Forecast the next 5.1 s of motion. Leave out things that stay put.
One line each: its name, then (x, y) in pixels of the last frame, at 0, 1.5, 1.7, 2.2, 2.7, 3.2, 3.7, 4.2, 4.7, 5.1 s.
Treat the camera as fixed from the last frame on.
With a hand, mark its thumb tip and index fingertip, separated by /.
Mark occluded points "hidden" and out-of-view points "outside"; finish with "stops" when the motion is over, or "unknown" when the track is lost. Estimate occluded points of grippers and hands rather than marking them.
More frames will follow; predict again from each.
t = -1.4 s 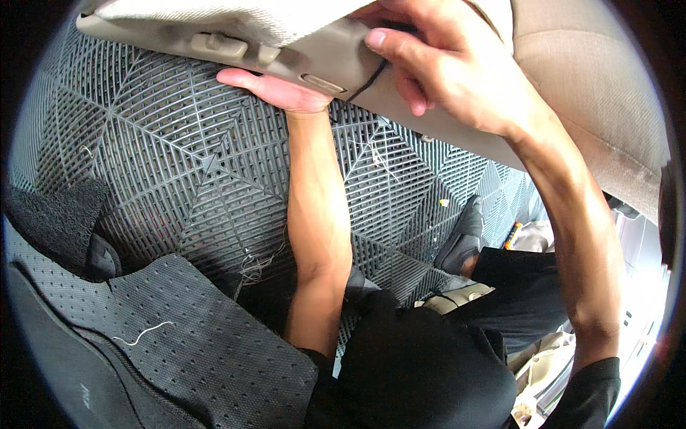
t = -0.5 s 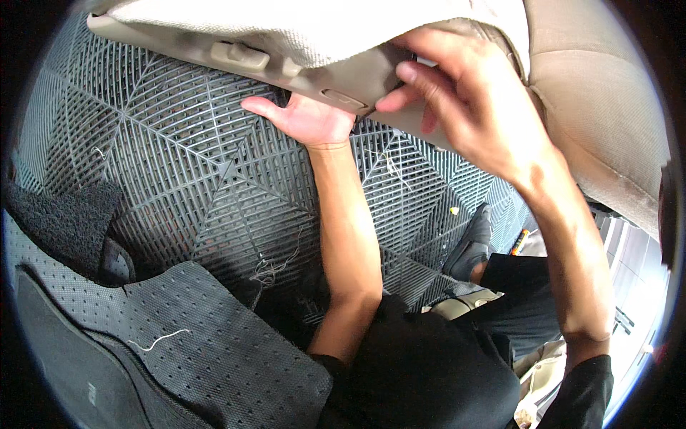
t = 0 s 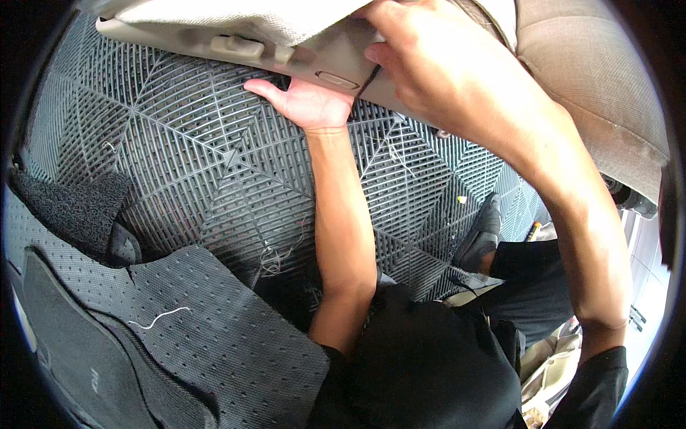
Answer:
left hand: (244, 94)/(295, 23) (244, 86)/(288, 27) (250, 88)/(294, 29) (248, 88)/(299, 26) (246, 96)/(290, 27) (251, 91)/(298, 28) (256, 82)/(301, 28) (256, 93)/(303, 31) (246, 78)/(296, 23) (247, 79)/(293, 24)
right hand: (392, 44)/(391, 38) (363, 47)/(352, 34) (378, 62)/(371, 37) (377, 54)/(376, 44) (380, 44)/(381, 38) (380, 50)/(386, 43) (381, 49)/(382, 41) (387, 61)/(401, 47) (386, 55)/(393, 42) (387, 53)/(388, 45)

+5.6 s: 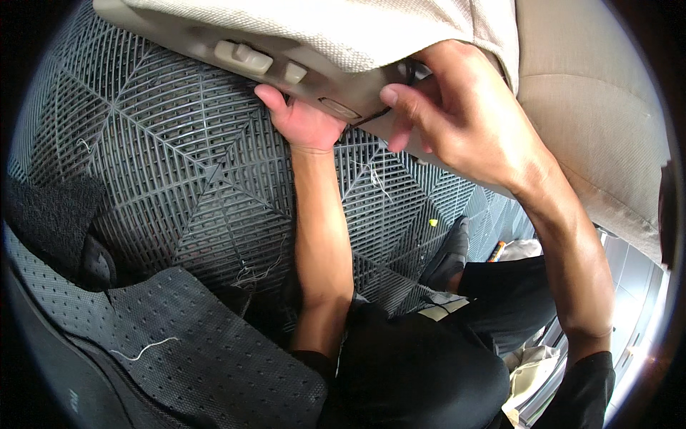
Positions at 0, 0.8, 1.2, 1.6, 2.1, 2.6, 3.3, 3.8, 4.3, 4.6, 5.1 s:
black elastic cord with hook: (377, 115) (377, 115) (360, 117) (364, 117) (375, 91) (372, 89) (381, 91) (410, 92) (386, 86) (376, 84) (378, 85)
left hand: (252, 93)/(305, 37) (252, 114)/(305, 43) (236, 103)/(294, 47) (253, 113)/(296, 52) (249, 117)/(294, 49) (256, 96)/(306, 53) (246, 111)/(300, 48) unknown
right hand: (387, 89)/(380, 64) (410, 102)/(437, 105) (407, 119)/(418, 102) (398, 115)/(407, 81) (392, 115)/(406, 98) (392, 109)/(410, 96) (371, 102)/(411, 93) (376, 111)/(418, 101) (351, 98)/(385, 86) (383, 107)/(420, 107) (385, 99)/(424, 103)

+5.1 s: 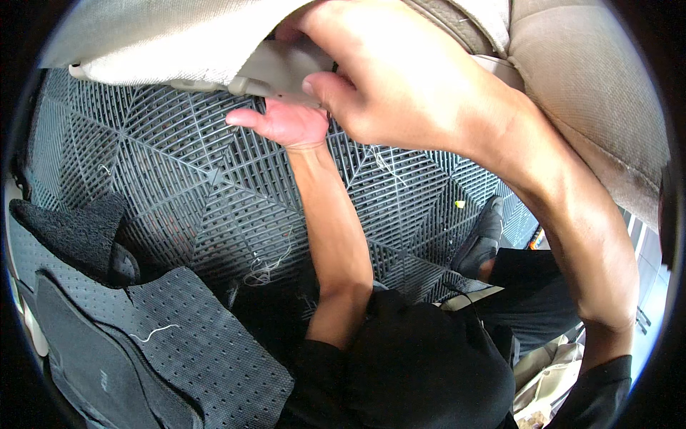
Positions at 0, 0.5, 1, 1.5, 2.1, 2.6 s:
black elastic cord with hook: (334, 68) (324, 98) (336, 80) (348, 61) (446, 47) (339, 22)
left hand: (222, 126)/(271, 44) (237, 108)/(267, 45) (262, 92)/(289, 45) (267, 87)/(294, 76) (285, 89)/(289, 75) (228, 92)/(226, 91)
right hand: (297, 91)/(357, 79) (298, 84)/(347, 71) (338, 66)/(311, 32) (293, 103)/(292, 116) (531, 71)/(478, 57) (364, 104)/(352, 49)

